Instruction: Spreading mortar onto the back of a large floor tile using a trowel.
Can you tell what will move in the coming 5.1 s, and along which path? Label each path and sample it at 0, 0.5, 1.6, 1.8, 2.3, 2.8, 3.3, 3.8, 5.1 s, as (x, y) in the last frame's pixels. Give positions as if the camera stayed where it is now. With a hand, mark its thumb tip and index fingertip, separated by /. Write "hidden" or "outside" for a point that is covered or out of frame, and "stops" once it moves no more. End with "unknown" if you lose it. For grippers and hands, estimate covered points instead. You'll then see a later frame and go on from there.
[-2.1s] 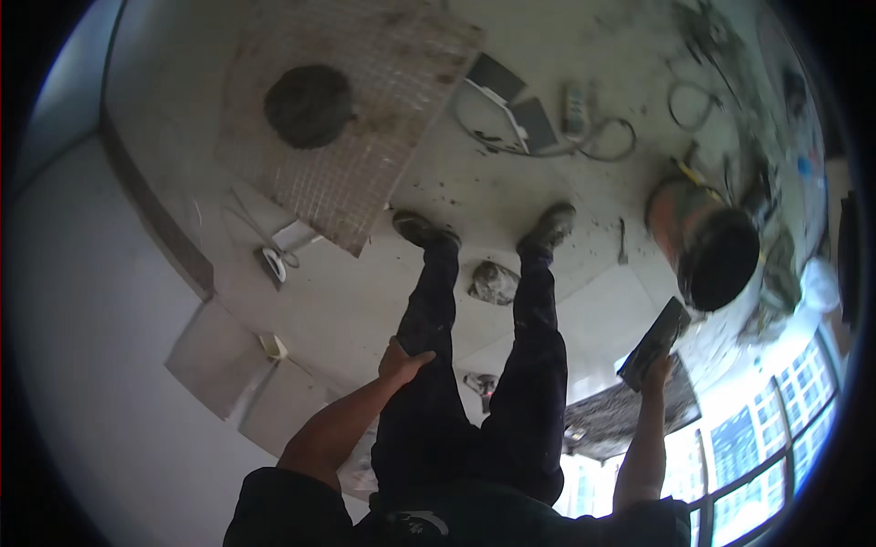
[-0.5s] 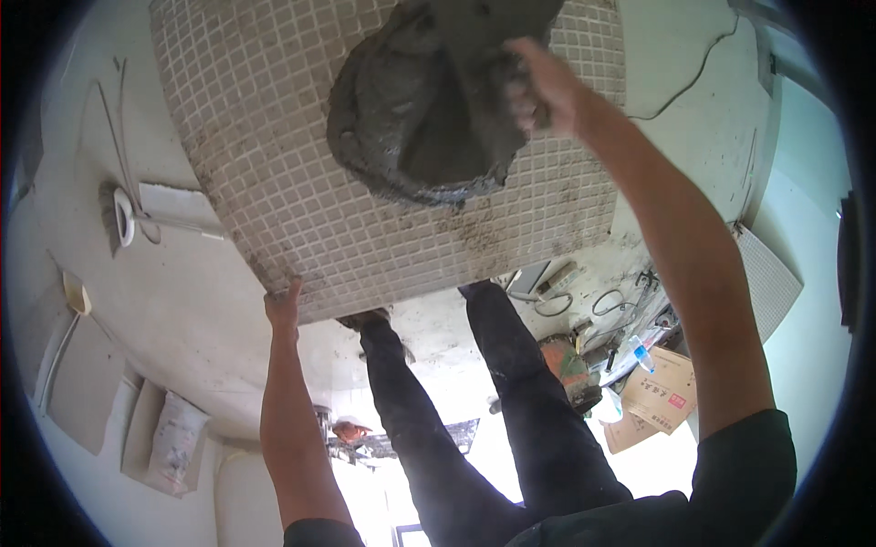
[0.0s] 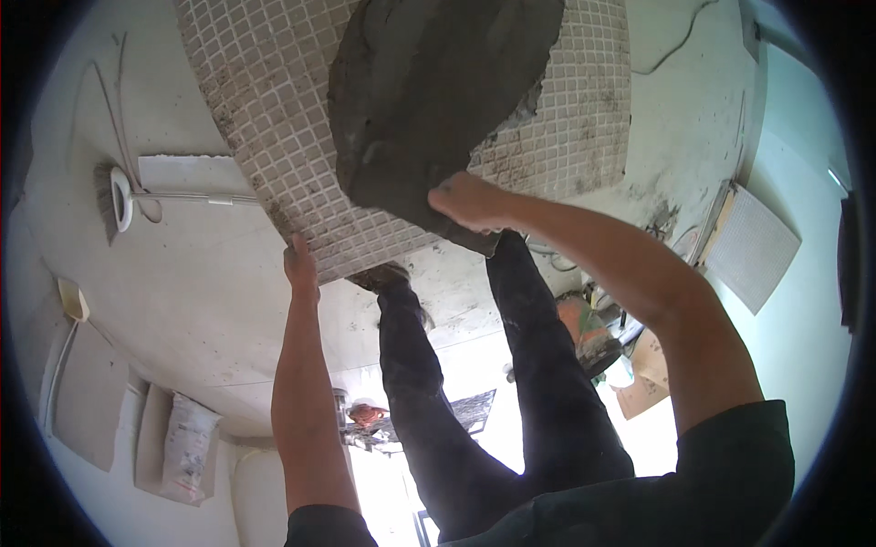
rectangular steel trowel: (435, 208) (483, 162) (568, 198) (502, 115) (427, 183) outside outside outside (396, 93)
left hand: (298, 232)/(302, 238) (282, 237)/(292, 231) (277, 239)/(287, 242) (277, 246)/(289, 245) (297, 236)/(318, 233) (300, 244)/(315, 242) (276, 261)/(293, 256) (266, 267)/(292, 250) (294, 250)/(310, 244)
right hand: (432, 198)/(451, 218) (443, 181)/(463, 184) (580, 191)/(566, 206) (535, 113)/(524, 145) (433, 199)/(457, 188) outside outside outside (407, 105)/(430, 92)

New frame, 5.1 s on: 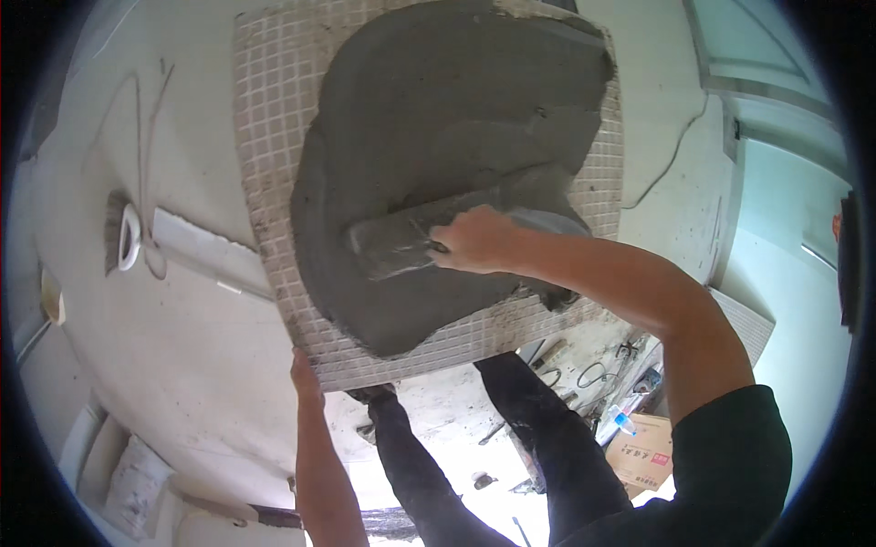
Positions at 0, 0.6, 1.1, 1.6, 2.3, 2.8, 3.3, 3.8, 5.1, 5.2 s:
rectangular steel trowel: (424, 238) (469, 51) (313, 72) (355, 242) (376, 352) (511, 294) (569, 294) (546, 330) (557, 317) (573, 323)
left hand: (296, 348)/(309, 345) (294, 345)/(310, 340) (301, 345)/(317, 340) (307, 336)/(323, 339) (297, 350)/(327, 346) (287, 355)/(308, 350) (303, 351)/(318, 351) (278, 356)/(286, 359) (371, 500)/(350, 475) (370, 498)/(350, 474)
right hand: (434, 252)/(454, 242) (472, 54)/(485, 59) (308, 41)/(312, 59) (368, 230)/(395, 242) (381, 353)/(401, 341) (533, 309)/(540, 294) (583, 302)/(587, 308) (561, 331)/(555, 345) (546, 315)/(541, 322) (570, 314)/(559, 320)

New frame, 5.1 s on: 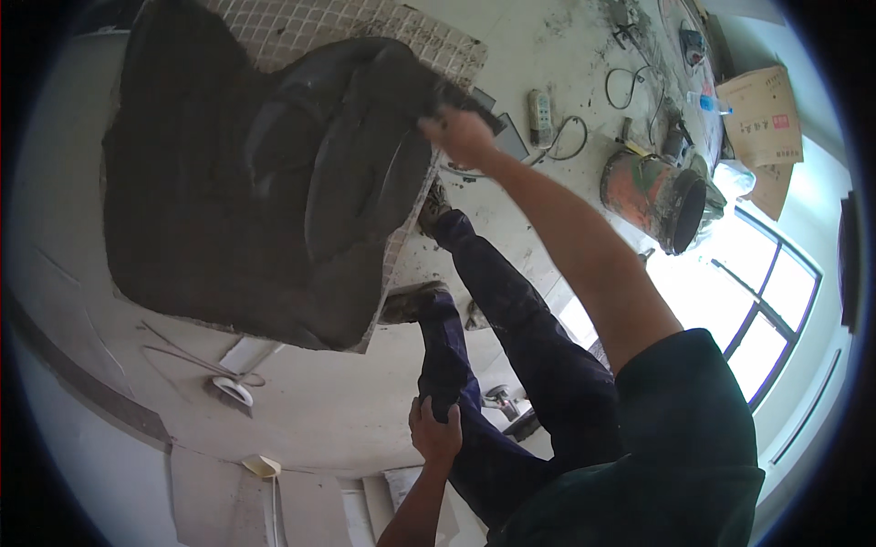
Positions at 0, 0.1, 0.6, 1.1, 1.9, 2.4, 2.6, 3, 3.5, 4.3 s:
rectangular steel trowel: (441, 109) (468, 91) (414, 145) (386, 52) (258, 97) (262, 66) (203, 45) (163, 43) (144, 140) (215, 224)
left hand: (455, 408)/(427, 398) (454, 407)/(427, 397) (453, 403)/(427, 394) (448, 403)/(422, 396) (454, 389)/(432, 390) (473, 377)/(453, 381) (490, 373)/(472, 378) (522, 359)/(504, 363) (524, 354)/(508, 356) (530, 350)/(515, 351)
right hand: (419, 127)/(439, 128) (445, 93)/(459, 103) (398, 171)/(408, 179) (368, 64)/(384, 70) (264, 87)/(283, 101) (269, 50)/(268, 73) (221, 31)/(210, 49) (162, 22)/(167, 32) (139, 125)/(147, 135) (228, 237)/(248, 227)

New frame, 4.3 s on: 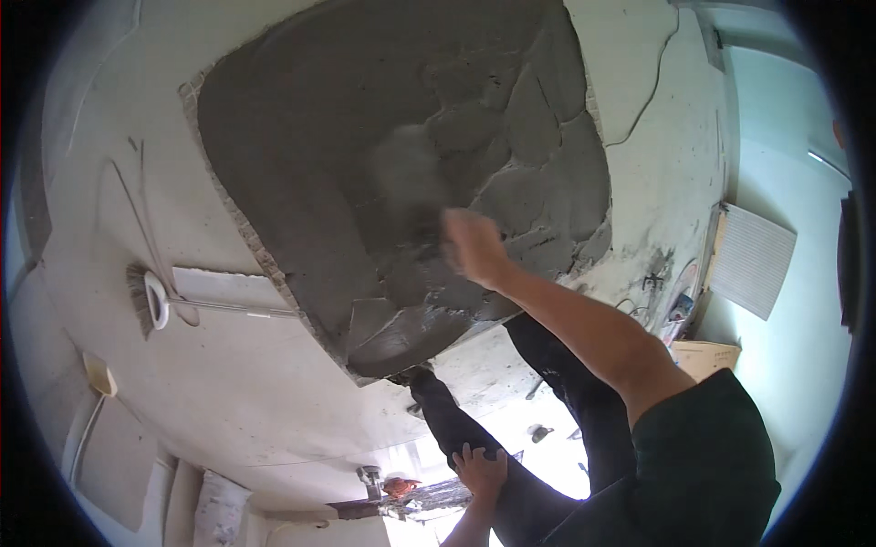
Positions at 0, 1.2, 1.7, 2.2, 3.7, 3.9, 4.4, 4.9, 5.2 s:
rectangular steel trowel: (422, 198) (275, 169) (240, 85) (232, 96) (262, 236) (273, 319) (318, 368) (356, 380) (386, 369)
left hand: (501, 452)/(481, 449) (520, 442)/(499, 440) (533, 434)/(511, 430) (530, 436)/(510, 434) (519, 440)/(500, 438) (518, 443)/(499, 442) (518, 444)/(498, 440) (521, 446)/(501, 441) (510, 458)/(491, 451)
right hand: (438, 230)/(445, 234) (281, 164)/(313, 166) (223, 71)/(246, 76) (213, 77)/(247, 82) (265, 249)/(282, 232) (278, 322)/(298, 305) (317, 375)/(335, 361) (361, 403)/(377, 383) (403, 394)/(411, 372)

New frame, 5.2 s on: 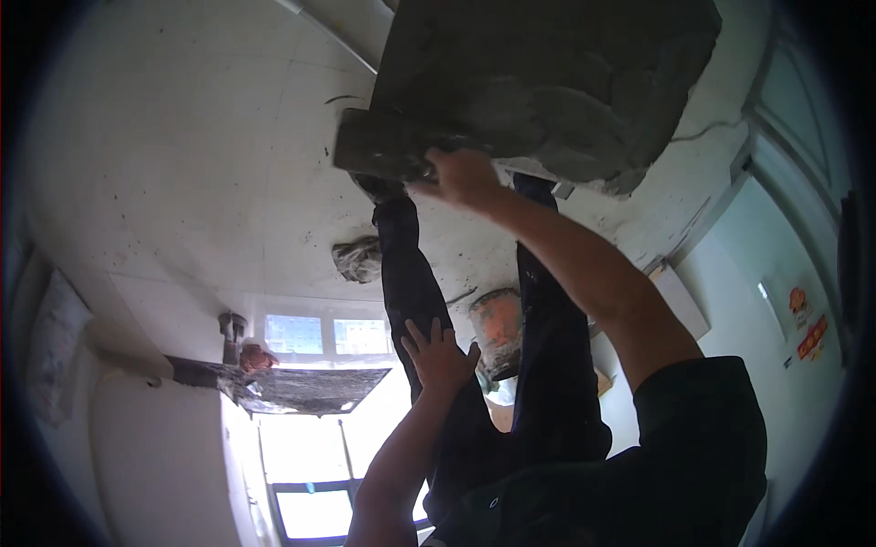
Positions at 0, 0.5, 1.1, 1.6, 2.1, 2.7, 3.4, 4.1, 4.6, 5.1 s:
rectangular steel trowel: (408, 146) (495, 169) (540, 199) (540, 214) (504, 141) (605, 210) (649, 157) (609, 218) (580, 216) (620, 171)
left hand: (473, 346)/(446, 332) (448, 354)/(427, 337) (434, 354)/(415, 338) (422, 355)/(409, 340) (433, 344)/(416, 326) (434, 330)/(418, 310) (430, 333)/(412, 318) (423, 335)/(406, 320) (429, 332)/(411, 315) (429, 332)/(415, 315)
right hand: (412, 190)/(433, 169) (504, 198)/(517, 185) (545, 224)/(550, 214) (540, 237)/(545, 226) (490, 165)/(488, 165) (604, 210)/(585, 213) (655, 152)/(639, 148) (618, 214)/(607, 208) (582, 215)/(568, 213) (626, 181)/(609, 180)

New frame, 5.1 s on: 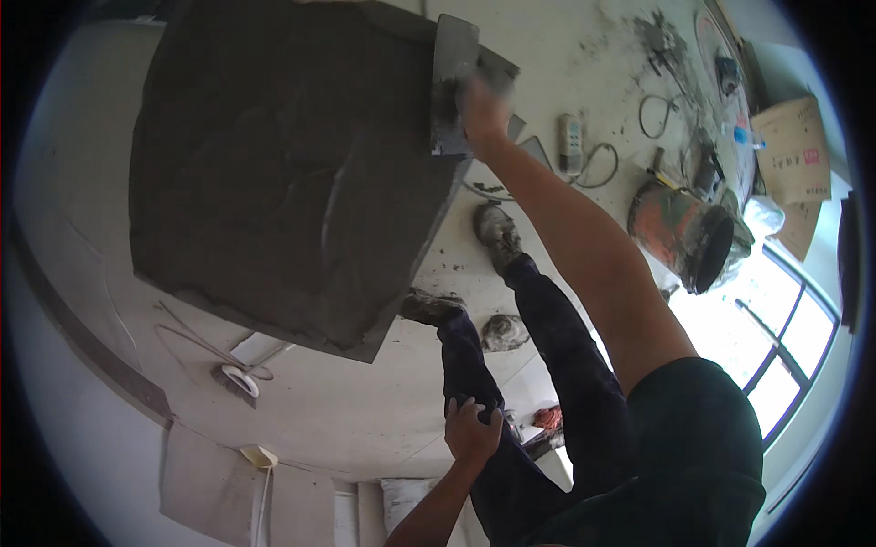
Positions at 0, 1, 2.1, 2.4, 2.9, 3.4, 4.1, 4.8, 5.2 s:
rectangular steel trowel: (454, 86) (264, 189) (133, 220) (122, 147) (152, 42) outside outside (335, 12) outside
left hand: (495, 411)/(480, 407) (476, 376)/(461, 373) (536, 340)/(513, 337) (540, 328)/(518, 328) (543, 327)/(519, 327) (537, 334)/(514, 332) (523, 355)/(501, 353) (518, 369)/(491, 363) (513, 373)/(488, 367)
right hand: (468, 81)/(472, 99) (277, 217)/(292, 197) (125, 226)/(137, 203) (119, 155)/(120, 144) (148, 48)/(154, 41) outside outside (343, 8)/(354, 22) outside/(437, 14)

